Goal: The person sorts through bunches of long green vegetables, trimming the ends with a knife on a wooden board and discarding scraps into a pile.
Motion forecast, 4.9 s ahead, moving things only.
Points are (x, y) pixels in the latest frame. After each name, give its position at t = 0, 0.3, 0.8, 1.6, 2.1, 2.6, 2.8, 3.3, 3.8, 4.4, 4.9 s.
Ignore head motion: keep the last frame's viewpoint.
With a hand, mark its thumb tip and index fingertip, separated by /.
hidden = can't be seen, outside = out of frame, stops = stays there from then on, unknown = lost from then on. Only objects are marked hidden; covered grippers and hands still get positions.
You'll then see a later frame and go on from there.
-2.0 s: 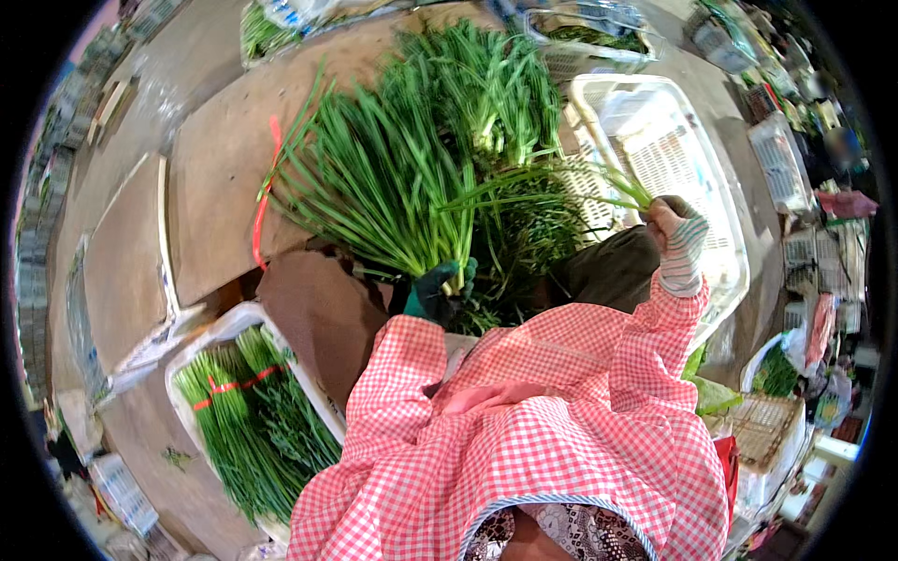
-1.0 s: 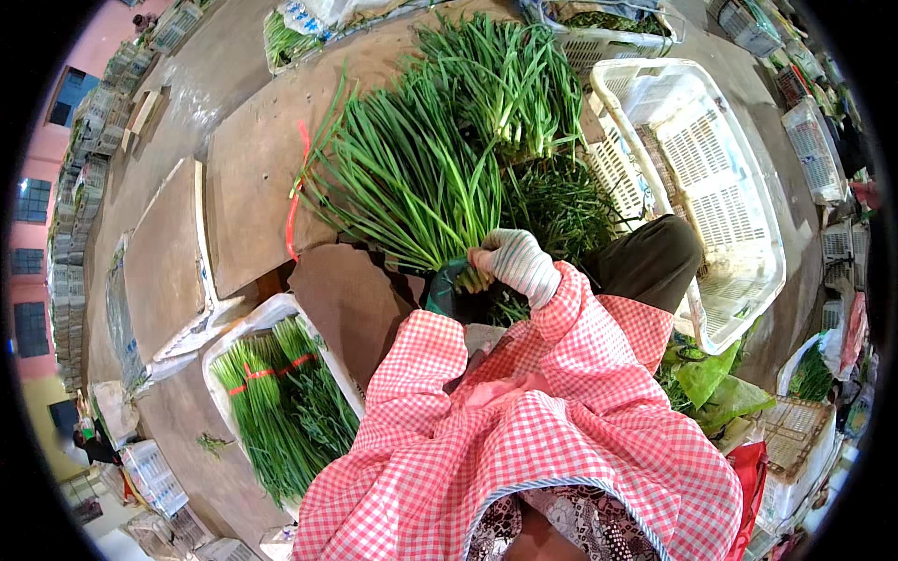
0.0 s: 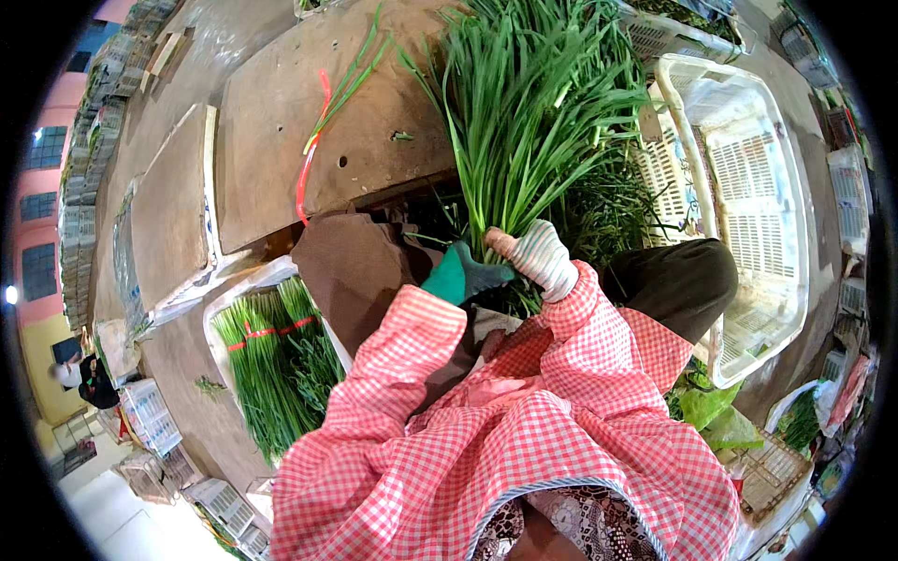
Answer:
bunch of green garlic chives: (522, 140) (517, 128) (369, 51) (401, 63) (391, 33) (388, 100) (377, 100) (353, 102) (372, 86) (384, 83) (374, 82)
red plastic tie strip: (310, 151) (310, 151) (310, 151) (317, 145) (321, 141) (342, 163) (344, 165) (339, 163) (371, 141) (352, 136) (340, 167)
left hand: (509, 265)/(501, 250) (528, 262)/(525, 253) (341, 171)/(357, 119) (343, 147)/(339, 120) (315, 121)/(304, 88) (315, 176)/(303, 139) (322, 195)/(299, 140) (319, 164)/(278, 125) (345, 169)/(307, 125) (340, 170)/(318, 130) (330, 152)/(318, 127)
right hand: (489, 243)/(501, 239) (501, 234)/(517, 225) (401, 214)/(404, 211) (322, 220)/(318, 215) (351, 191)/(366, 187) (358, 197)/(376, 192) (357, 196)/(377, 191) (356, 187)/(373, 192) (395, 147)/(404, 142) (375, 135)/(396, 157) (389, 187)/(394, 181)

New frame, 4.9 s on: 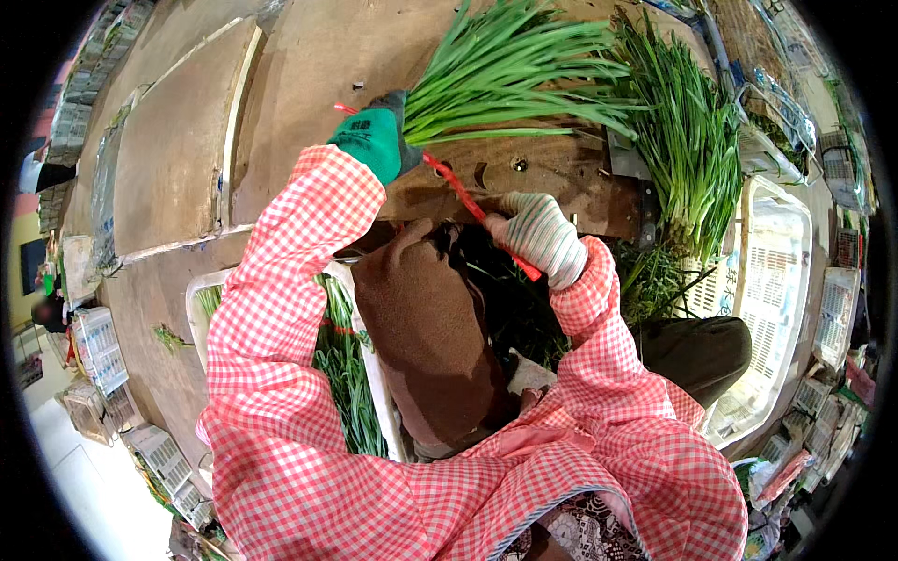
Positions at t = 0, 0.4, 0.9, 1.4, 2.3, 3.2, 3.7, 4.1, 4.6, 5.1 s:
bunch of green garlic chives: (494, 77) (531, 102) (505, 72) (511, 81) (645, 107) stops
red plastic tie strip: (452, 180) (470, 177) (465, 162) (469, 167) hidden hidden (610, 220) stops
bunch of green garlic chives: hidden hidden hidden hidden (696, 152) (666, 126) (664, 120) (697, 148) (802, 67) (706, 168)
left hand: (413, 138)/(408, 102) (429, 165)/(424, 112) (432, 134)/(432, 110) (428, 146)/(415, 96) (663, 177)/(635, 140) (633, 165)/(621, 143) (627, 148)/(618, 138) (656, 189)/(653, 157) (774, 65)/(763, 81) (677, 203)/(670, 187)
right hand: (490, 218)/(490, 207) (480, 185)/(482, 186) (485, 207)/(487, 196) (479, 203)/(475, 195) (729, 269)/(717, 267) (666, 216)/(661, 205) (668, 220)/(651, 200) (618, 201)/(614, 201) (663, 213)/(649, 194) (697, 240)/(681, 247)

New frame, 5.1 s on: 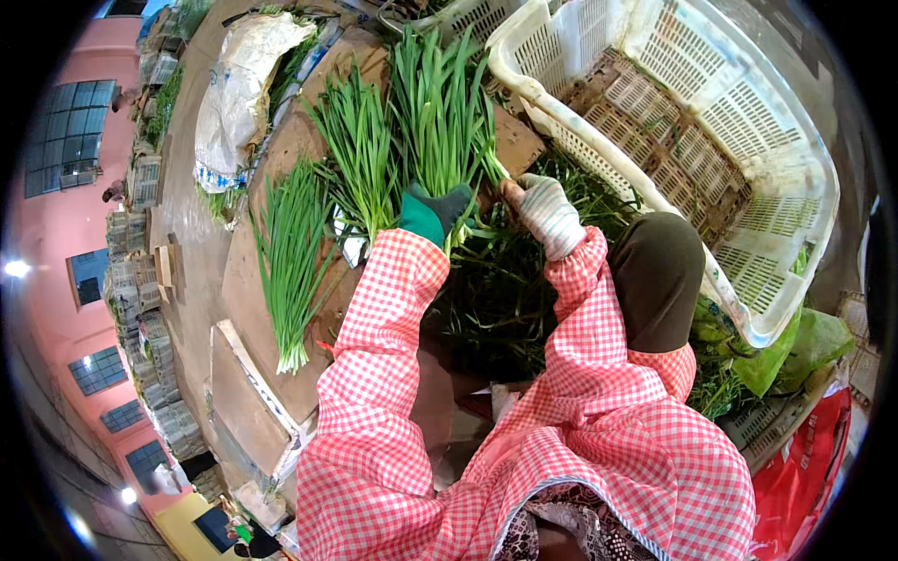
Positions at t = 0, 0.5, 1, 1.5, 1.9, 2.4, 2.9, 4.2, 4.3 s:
bunch of green garlic chives: (438, 126) (439, 129) (414, 148) (478, 128) (491, 164) (490, 177) (549, 144) (431, 96) (420, 86)
left hand: (452, 185)/(448, 172) (451, 194)/(460, 188) (409, 195)/(436, 194) (490, 259)/(471, 210) (420, 217)/(420, 189) (419, 217)/(412, 195) (422, 223)/(400, 191) (409, 108)/(370, 62) (400, 102)/(360, 55)
right hand: (502, 183)/(511, 196) (445, 241)/(460, 238) (485, 222)/(490, 229) (444, 208)/(458, 187) (494, 190)/(488, 181) (502, 197)/(491, 185) (565, 157)/(528, 157) (413, 173)/(415, 112) (411, 165)/(415, 106)

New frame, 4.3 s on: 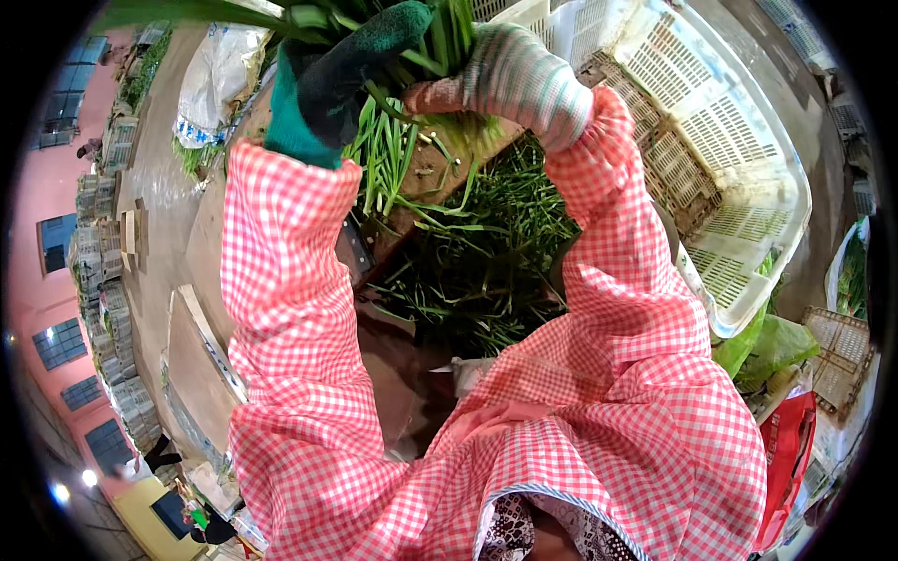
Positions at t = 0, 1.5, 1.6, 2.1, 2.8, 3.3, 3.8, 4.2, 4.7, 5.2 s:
bunch of green garlic chives: (438, 45) (336, 411) (352, 418) (356, 418) (364, 415) (359, 388) (353, 387) (367, 396) (357, 394) (339, 384)
left hand: (422, 52)/(392, 7) (292, 449)/(290, 434) (315, 454)/(312, 440) (313, 455)/(309, 438) (318, 434)/(319, 414) (325, 390)/(326, 372) (301, 410)/(310, 393) (302, 409)/(312, 400) (300, 417)/(307, 395) (303, 431)/(308, 405)
right hand: (420, 110)/(427, 64) (453, 337)/(455, 288) (416, 356)/(415, 314) (467, 278)/(465, 273) (402, 328)/(405, 307) (385, 385)/(395, 371) (504, 297)/(510, 269) (357, 344)/(367, 338) (414, 376)/(412, 337) (449, 334)/(452, 324)

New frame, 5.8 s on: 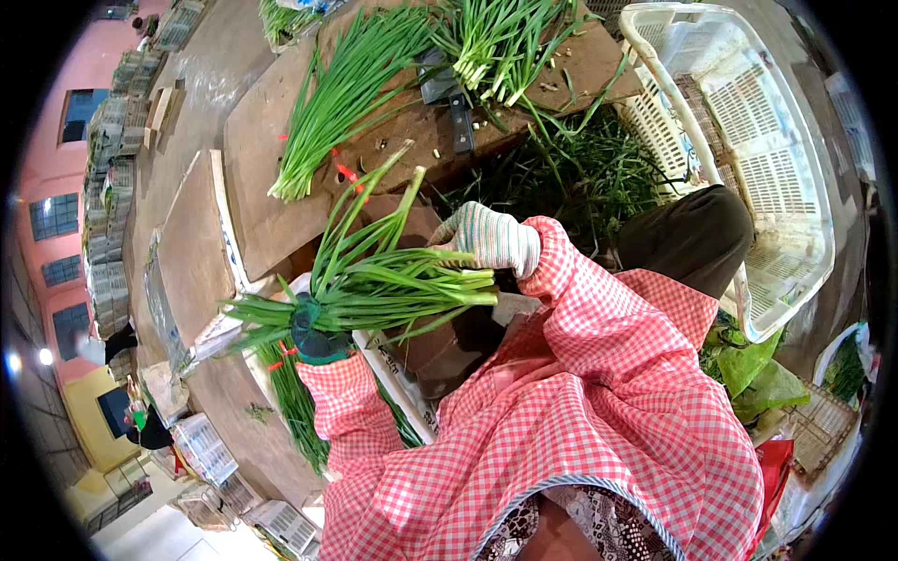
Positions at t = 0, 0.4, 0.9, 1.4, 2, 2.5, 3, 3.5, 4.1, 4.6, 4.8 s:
bunch of green garlic chives: (379, 280) (368, 268) (370, 259) (367, 249) (377, 245) (364, 259) (369, 258) (373, 261) (363, 251) (370, 242) (372, 249)
left hand: (306, 311)/(311, 302) (298, 308)/(315, 287) (314, 305)/(328, 279) (315, 310)/(325, 285) (319, 310)/(324, 289) (306, 314)/(315, 285) (311, 317)/(314, 290) (320, 322)/(317, 297) (313, 300)/(321, 271) (309, 294)/(319, 272) (306, 299)/(317, 282)
right hand: (427, 252)/(437, 246) (552, 207)/(560, 196) (455, 241)/(451, 232) (420, 239)/(416, 222) (462, 217)/(461, 211) (544, 197)/(550, 189) (443, 227)/(457, 225) (500, 218)/(505, 211) (453, 285)/(465, 283) (431, 202)/(443, 191) (432, 206)/(438, 200)

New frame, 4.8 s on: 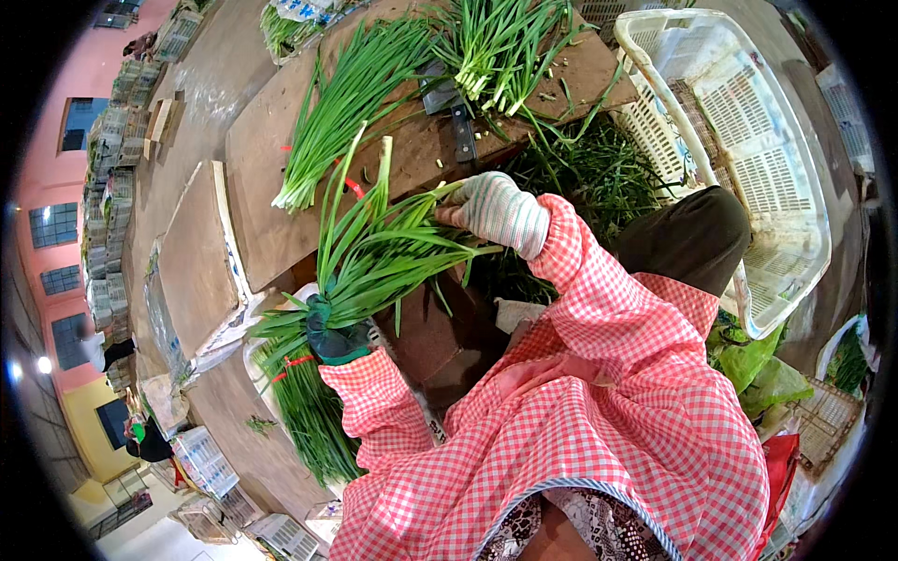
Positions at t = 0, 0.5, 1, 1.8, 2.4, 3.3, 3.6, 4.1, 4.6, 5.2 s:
bunch of green garlic chives: (376, 259) (356, 297) (364, 299) (377, 285) (357, 265) (302, 294) (415, 94) (484, 131) (417, 158) (425, 152)
left hand: (311, 310)/(321, 292) (294, 323)/(308, 298) (314, 310)/(318, 291) (302, 302)/(311, 293) (301, 304)/(314, 285) (286, 287)/(281, 246) (253, 212)/(277, 129) (463, 240)/(463, 187) (450, 215)/(474, 198) (445, 201)/(482, 189)
right hand: (436, 215)/(441, 209) (592, 221)/(600, 206) (443, 269)/(428, 263) (462, 150)/(457, 149) (444, 249)/(443, 209) (386, 291)/(352, 190) (405, 160)/(404, 113) (461, 70)/(450, 73) (521, 164)/(522, 169) (505, 213)/(514, 222)

